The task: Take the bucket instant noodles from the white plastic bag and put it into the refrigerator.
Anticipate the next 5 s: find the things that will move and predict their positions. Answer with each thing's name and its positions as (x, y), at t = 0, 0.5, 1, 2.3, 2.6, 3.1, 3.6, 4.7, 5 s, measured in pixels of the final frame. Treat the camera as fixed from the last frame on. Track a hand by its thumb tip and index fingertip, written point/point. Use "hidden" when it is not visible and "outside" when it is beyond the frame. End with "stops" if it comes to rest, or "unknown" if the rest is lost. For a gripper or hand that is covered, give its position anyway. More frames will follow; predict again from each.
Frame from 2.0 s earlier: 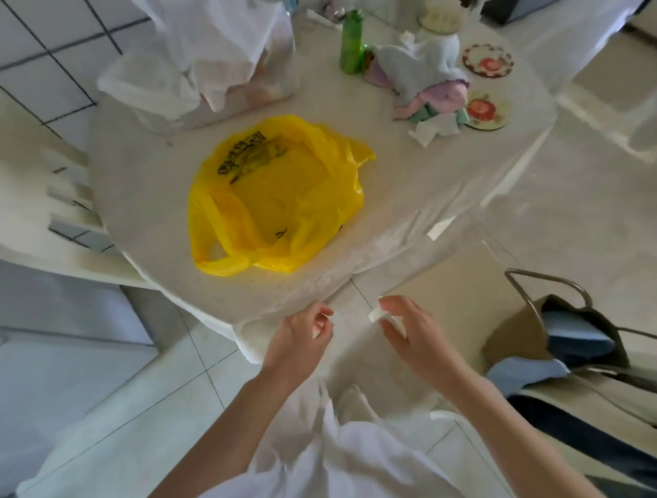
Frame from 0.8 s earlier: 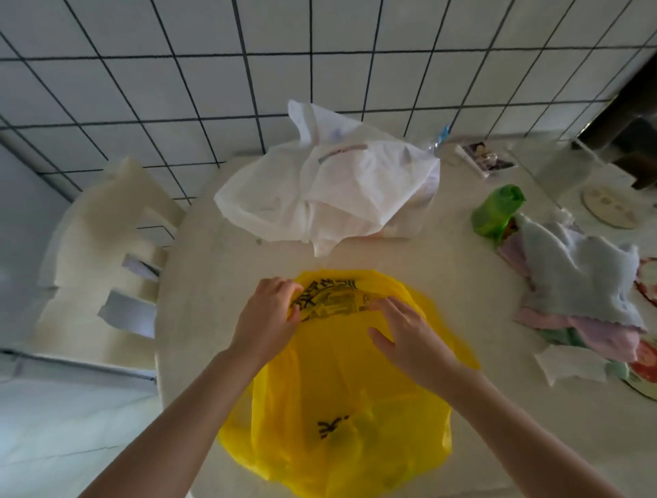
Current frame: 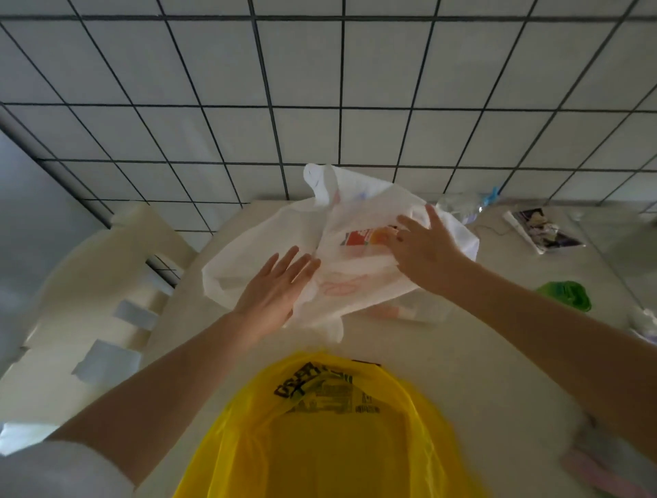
white plastic bag: (339, 257) (371, 249) (364, 253) (371, 276) (370, 270) stops
red instant noodle cup: (368, 237) (368, 237) (368, 237) (368, 237) (368, 237) (368, 237) (384, 238) (349, 265) (336, 271)
purple instant noodle bucket: hidden (430, 225) (430, 225) (430, 225) (430, 225) (430, 225) (445, 233) (416, 247) (406, 250)
left hand: (286, 298)/(313, 256) (311, 268)/(333, 225) (363, 283)/(372, 235) (301, 280)/(319, 249) (270, 269)/(286, 228) (278, 281)/(288, 236) (369, 254)/(356, 220) (347, 305)/(318, 248) (328, 316)/(312, 255)
right hand: (389, 256)/(382, 233) (510, 225)/(517, 212) (429, 266)/(419, 245) (414, 268)/(436, 217) (430, 285)/(449, 230) (435, 300)/(468, 235) (444, 259)/(460, 237) (416, 298)/(389, 264) (393, 281)/(409, 224)

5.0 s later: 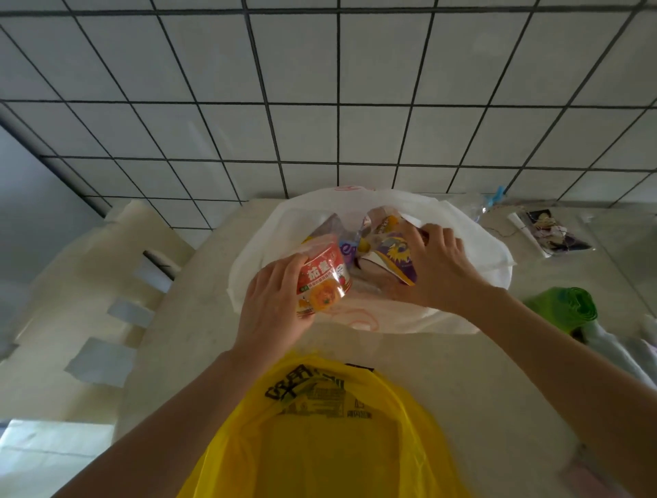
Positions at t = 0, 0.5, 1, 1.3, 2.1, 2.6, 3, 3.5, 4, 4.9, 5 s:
red instant noodle cup: (318, 277) (245, 363) outside hidden hidden hidden hidden hidden hidden hidden hidden
purple instant noodle bucket: (390, 257) (365, 301) outside outside hidden hidden hidden outside outside hidden hidden
left hand: (317, 320)/(301, 257) (274, 376)/(229, 311) outside outside unknown
right hand: (386, 285)/(403, 227) (360, 318)/(391, 239) outside/(295, 435) outside unknown

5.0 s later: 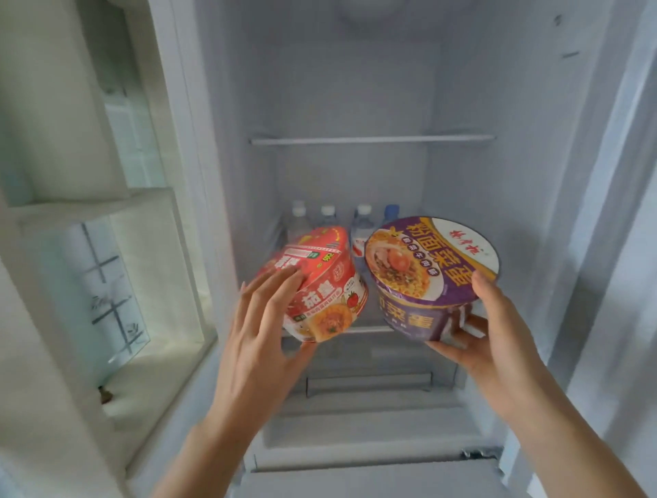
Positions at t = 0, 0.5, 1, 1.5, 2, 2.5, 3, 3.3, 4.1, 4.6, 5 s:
red instant noodle cup: (316, 285) (308, 139) (313, 89) (322, 104) (319, 112) (316, 116) (314, 116) (315, 115) (285, 118) hidden hidden
purple instant noodle bucket: (429, 275) (411, 122) (402, 88) (400, 91) (381, 101) (369, 108) (366, 109) (366, 104) (343, 111) hidden hidden
left hand: (320, 335)/(297, 267) (319, 198)/(298, 122) (317, 138)/(317, 70) (335, 140)/(339, 69) (328, 114)/(327, 89) (320, 109)/(324, 105) (318, 107)/(323, 98) (309, 109)/(314, 86) (394, 272)/(402, 256) outside unknown
right hand: (477, 275)/(458, 277) (471, 122)/(454, 136) (446, 52)/(427, 81) (407, 100)/(417, 110) (372, 116)/(411, 54) (371, 101)/(380, 87) (368, 108)/(382, 78) (380, 100)/(401, 79) (446, 297)/(458, 268) outside unknown

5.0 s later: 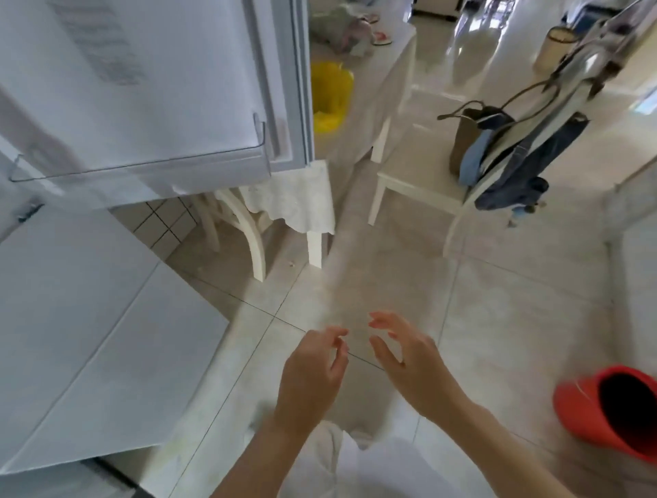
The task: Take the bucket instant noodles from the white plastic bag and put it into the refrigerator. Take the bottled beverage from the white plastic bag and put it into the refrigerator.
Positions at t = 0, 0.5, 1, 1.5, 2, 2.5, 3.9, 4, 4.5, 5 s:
white plastic bag: hidden (241, 38) (241, 38) (241, 38) (241, 38) (241, 38) (226, 39) stops
left hand: (345, 346)/(350, 332) (416, 290)/(422, 282) (396, 177)/(400, 176) (369, 127)/(370, 127) (336, 88)/(336, 90) (283, 62)/(282, 63) (231, 59)/(229, 64) (230, 65)/(228, 69) (215, 56)/(206, 48) (210, 56)/(205, 53)
right hand: (370, 338)/(368, 315) (455, 295)/(452, 282) (444, 186)/(441, 178) (415, 116)/(409, 111) (367, 65)/(360, 64) (315, 43)/(308, 41) (255, 43)/(252, 45) (256, 46)/(253, 47) (246, 52)/(244, 49) (258, 60)/(233, 52)

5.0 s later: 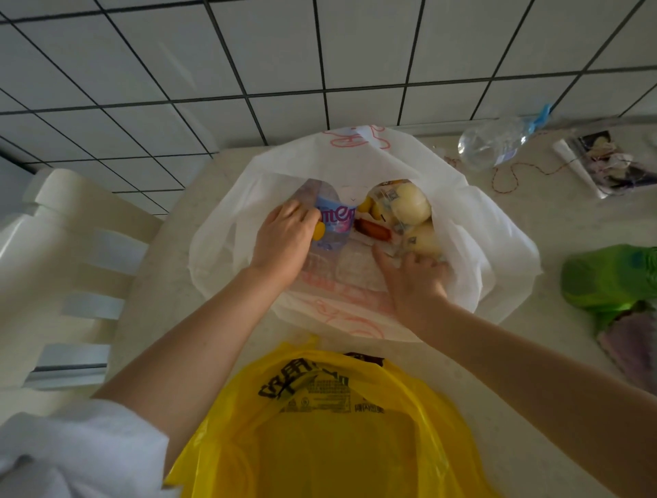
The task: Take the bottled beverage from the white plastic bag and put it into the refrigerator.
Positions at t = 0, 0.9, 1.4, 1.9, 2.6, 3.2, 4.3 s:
yellow-label drink bottle: (314, 230) (283, 211) (283, 237) (286, 233) (261, 227) outside hidden
clear water bottle with white label: (357, 265) (362, 267) (372, 263) (377, 243) (379, 230) outside hidden
left hand: (304, 235)/(310, 219) (296, 208)/(278, 183) (292, 217)/(273, 191) (298, 207)/(282, 197) (304, 241)/(256, 221) outside unknown
right hand: (402, 300)/(381, 242) (398, 292)/(387, 230) (410, 282)/(387, 219) (399, 236)/(408, 197) (354, 253)/(398, 199) outside/(281, 495) unknown

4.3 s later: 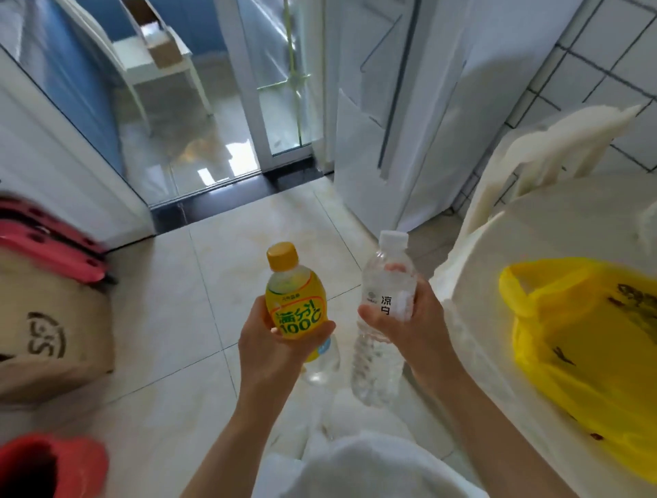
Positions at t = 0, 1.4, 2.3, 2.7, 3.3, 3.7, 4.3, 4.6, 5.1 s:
yellow-label drink bottle: (299, 310) (232, 85) outside outside outside outside outside outside outside
clear water bottle with white label: (385, 316) (265, 81) outside outside outside outside outside outside outside
left hand: (334, 329)/(299, 298) (248, 96)/(231, 83) (309, 4)/outside outside outside outside outside outside outside
right hand: (357, 312)/(385, 275) (249, 88)/(274, 62) outside outside outside outside outside outside outside

